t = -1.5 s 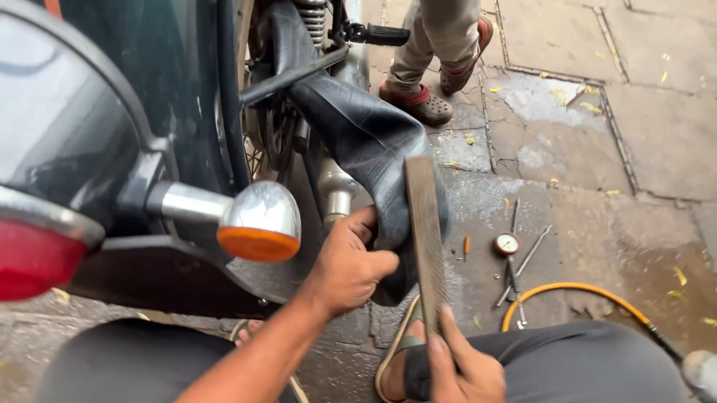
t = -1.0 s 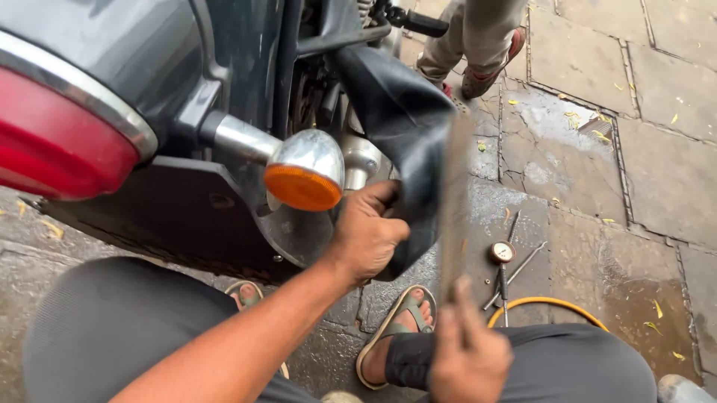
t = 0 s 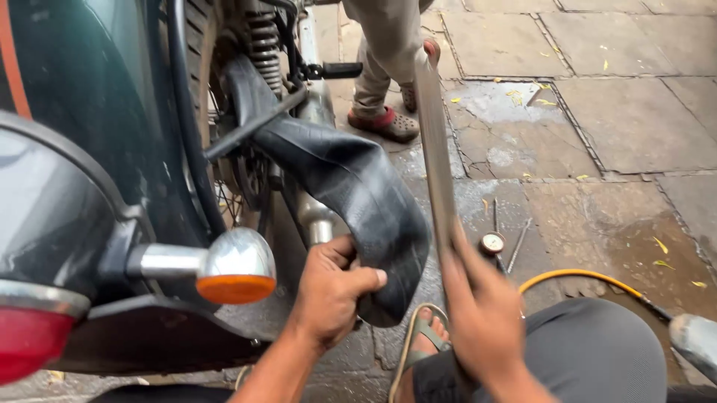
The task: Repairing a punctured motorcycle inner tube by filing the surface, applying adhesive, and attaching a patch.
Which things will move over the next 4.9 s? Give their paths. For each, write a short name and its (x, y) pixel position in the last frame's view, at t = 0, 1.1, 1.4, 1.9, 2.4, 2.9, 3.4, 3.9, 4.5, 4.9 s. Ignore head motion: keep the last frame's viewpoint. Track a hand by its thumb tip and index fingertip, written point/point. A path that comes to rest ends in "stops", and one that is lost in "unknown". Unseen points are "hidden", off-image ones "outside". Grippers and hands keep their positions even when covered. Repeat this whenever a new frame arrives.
long flat metal file: (444, 207) (424, 152) (408, 231) (420, 265) (424, 291) (453, 258) (452, 197) (456, 137) (436, 153) (393, 219)
black rubber inner tube: (347, 174) (352, 158) (348, 149) (353, 150) (358, 149) (372, 153) (370, 154) (355, 155) (351, 161) (336, 166)
left hand: (380, 277)/(389, 246) (388, 248)/(392, 224) (388, 256)/(388, 255) (387, 258)/(392, 255) (395, 253)/(411, 235) (393, 247)/(396, 240) (381, 244)/(393, 235) (376, 252)/(388, 229) (377, 261)/(386, 219) (382, 266)/(392, 241)
right hand: (447, 259)/(458, 226) (428, 213)/(439, 177) (416, 289)/(422, 252) (429, 323)/(434, 287) (443, 338)/(451, 301) (454, 324)/(463, 291) (449, 250)/(459, 217) (449, 176)/(461, 148) (441, 210)/(448, 179) (402, 249)/(405, 216)

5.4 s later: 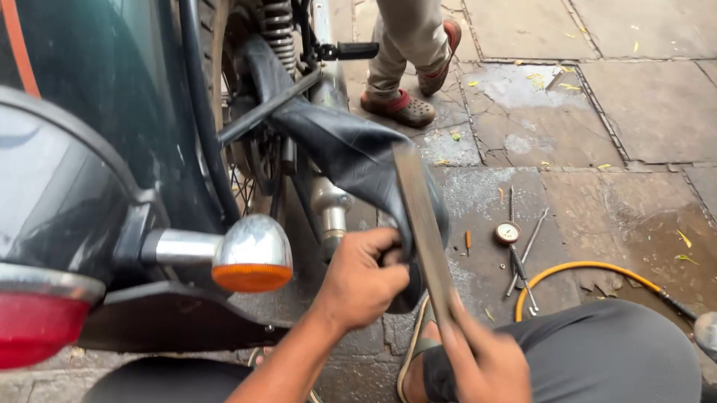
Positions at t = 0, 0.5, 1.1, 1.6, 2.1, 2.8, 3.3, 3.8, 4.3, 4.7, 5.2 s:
long flat metal file: (434, 266) (446, 276) (432, 261) (427, 260) (457, 227) (419, 259) (433, 266) (466, 250) (466, 214) (414, 234) (410, 233)
black rubber inner tube: (356, 154) (340, 155) (348, 152) (346, 148) (365, 155) (346, 148) (342, 149) (355, 160) (363, 168) (344, 153) (333, 142)
left hand: (402, 270)/(402, 272) (401, 270)/(396, 265) (393, 261)/(375, 266) (398, 261)/(381, 266) (403, 254)/(407, 240) (387, 262)/(379, 261) (391, 263)/(395, 255) (390, 263)/(392, 248) (402, 248)/(398, 213) (393, 257)/(410, 226) (378, 251)/(392, 227)
right hand: (451, 330)/(455, 294) (468, 335)/(476, 298) (447, 338)/(451, 305) (444, 328)/(452, 294) (462, 301)/(471, 267) (428, 311)/(438, 278) (450, 334)/(461, 300) (474, 295)/(482, 263) (470, 248)/(473, 216) (420, 275)/(429, 245) (421, 298)/(427, 264)

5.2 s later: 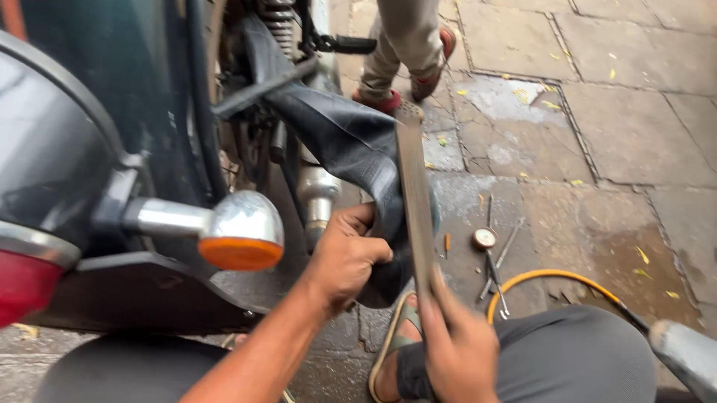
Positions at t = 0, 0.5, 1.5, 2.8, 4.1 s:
long flat metal file: (421, 241) (424, 278) (444, 239) (426, 212) (467, 156)
black rubber inner tube: (356, 143) (355, 152) (382, 147) (373, 142) (389, 158)
left hand: (390, 254)/(406, 232) (387, 253)/(409, 222) (400, 243)/(421, 221) (398, 251)/(417, 240) (415, 253)/(427, 219)
right hand: (427, 306)/(435, 272) (437, 333)/(446, 301) (447, 306)/(457, 268) (428, 258)/(436, 229) (461, 200)/(475, 172)

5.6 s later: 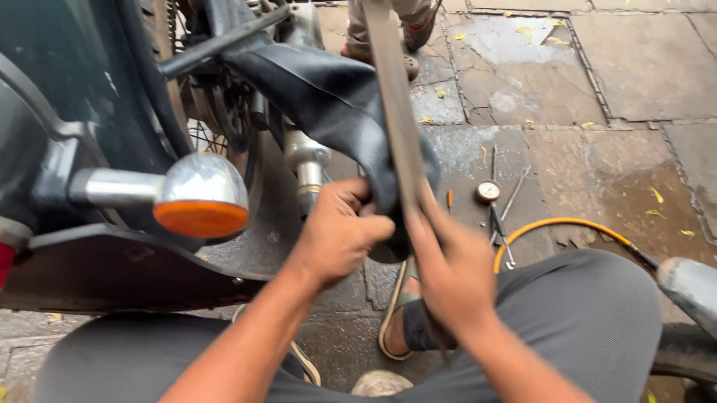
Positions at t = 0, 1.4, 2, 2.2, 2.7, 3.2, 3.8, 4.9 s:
long flat metal file: (408, 162) (418, 116) (432, 108) (414, 223) (431, 200) (423, 145) (417, 128) (409, 63)
black rubber inner tube: (342, 106) (343, 97) (344, 99) (326, 94) (330, 100) (322, 103) (333, 109) (319, 124)
left hand: (392, 224)/(405, 203) (379, 208)/(386, 204) (374, 207)/(401, 181) (370, 213)/(393, 184) (370, 216)/(389, 179) (378, 194)/(378, 169) (380, 200)/(388, 170) (369, 223)/(370, 184)
right hand: (414, 220)/(425, 187) (414, 158)/(433, 128) (424, 151)/(442, 117) (431, 281)/(442, 246) (438, 272)/(450, 241) (433, 208)/(443, 170) (419, 182)/(432, 148) (433, 108)/(435, 82)

